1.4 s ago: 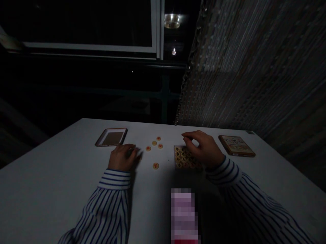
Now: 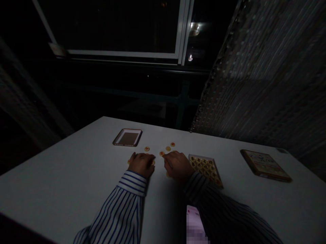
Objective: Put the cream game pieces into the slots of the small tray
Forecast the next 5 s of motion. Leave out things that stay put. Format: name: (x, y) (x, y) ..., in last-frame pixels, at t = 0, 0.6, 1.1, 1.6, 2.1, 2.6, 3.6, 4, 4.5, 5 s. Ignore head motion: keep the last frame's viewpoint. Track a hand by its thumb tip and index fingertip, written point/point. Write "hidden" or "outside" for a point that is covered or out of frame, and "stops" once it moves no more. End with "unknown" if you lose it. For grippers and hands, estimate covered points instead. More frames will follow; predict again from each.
round cream game piece with red character: (153, 163) (153, 162) (153, 158) (155, 158) (165, 162) (173, 163) (186, 164) (188, 165) (189, 166) (190, 166)
left hand: (152, 166)/(155, 157) (152, 163)/(154, 157) (153, 160)/(155, 151) (156, 160)/(157, 151) (165, 164)/(167, 157) (174, 165)/(176, 158) (187, 165)/(188, 159) (189, 167)/(188, 161) (190, 168)/(188, 162) (191, 169)/(190, 161)
right hand: (166, 161)/(163, 158) (166, 162)/(163, 158) (166, 161)/(163, 157) (168, 158)/(164, 155) (180, 154)/(176, 150) (193, 154)/(187, 150) (200, 153)/(196, 152) (198, 162)/(197, 163) (195, 165)/(192, 166) (196, 164)/(192, 164)

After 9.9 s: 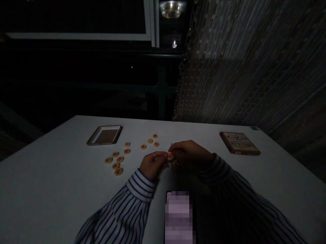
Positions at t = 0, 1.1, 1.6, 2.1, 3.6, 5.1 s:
round cream game piece with red character: (171, 156) (168, 154) (169, 155) (175, 156) (176, 161) (176, 164)
right hand: (174, 153)/(169, 153) (169, 158)/(167, 152) (171, 158)/(169, 153) (177, 158)/(175, 154) (177, 164)/(178, 163) (186, 154)/(186, 156)

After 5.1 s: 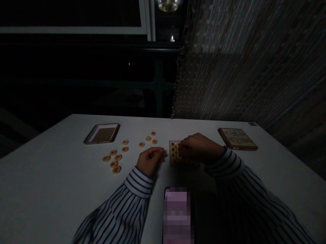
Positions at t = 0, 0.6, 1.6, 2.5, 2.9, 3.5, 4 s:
left hand: (164, 150)/(164, 150) (148, 140)/(148, 140) (107, 147)/(110, 146) (95, 154)/(96, 152) (104, 157)/(103, 153) (106, 157)/(107, 154) (106, 159)/(108, 155)
right hand: (184, 150)/(184, 152) (181, 145)/(180, 146) (172, 144)/(169, 141) (132, 150)/(132, 148) (124, 150)/(124, 150) (120, 151)/(120, 151) (119, 163)/(121, 159)

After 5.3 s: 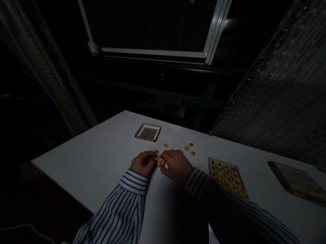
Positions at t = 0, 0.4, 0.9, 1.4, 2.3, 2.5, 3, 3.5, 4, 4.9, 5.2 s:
round cream game piece with red character: (160, 162) (162, 160) (164, 160) (173, 161) (202, 162) (206, 161) (214, 157) (213, 160) (214, 162) stops
left hand: (155, 158)/(156, 155) (161, 160)/(160, 157) (163, 159)/(162, 156) (174, 160)/(171, 157) (203, 160)/(200, 157) (207, 159)/(204, 156) (212, 154)/(210, 152) (213, 158)/(211, 156) (213, 161)/(211, 159) (215, 164)/(212, 162) (212, 162)/(209, 160)
right hand: (162, 164)/(162, 159) (163, 163)/(164, 159) (168, 163)/(166, 154) (185, 163)/(180, 157) (217, 164)/(208, 160) (219, 164)/(210, 160) (222, 161)/(214, 156) (218, 163)/(213, 158) (219, 164)/(214, 160) (219, 164)/(212, 160) (220, 163)/(213, 158)

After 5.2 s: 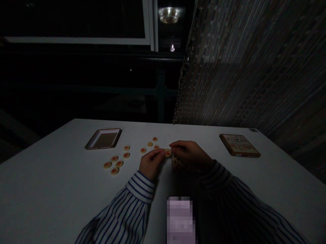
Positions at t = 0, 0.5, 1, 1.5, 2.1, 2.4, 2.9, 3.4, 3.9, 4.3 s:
right hand: (174, 150)/(169, 147) (173, 152)/(168, 148) (171, 153)/(168, 149) (171, 154)/(169, 151) (172, 153)/(167, 150) (172, 153)/(168, 149) (172, 153)/(169, 148) (173, 153)/(169, 150) (171, 156)/(167, 150) (170, 156)/(167, 150)

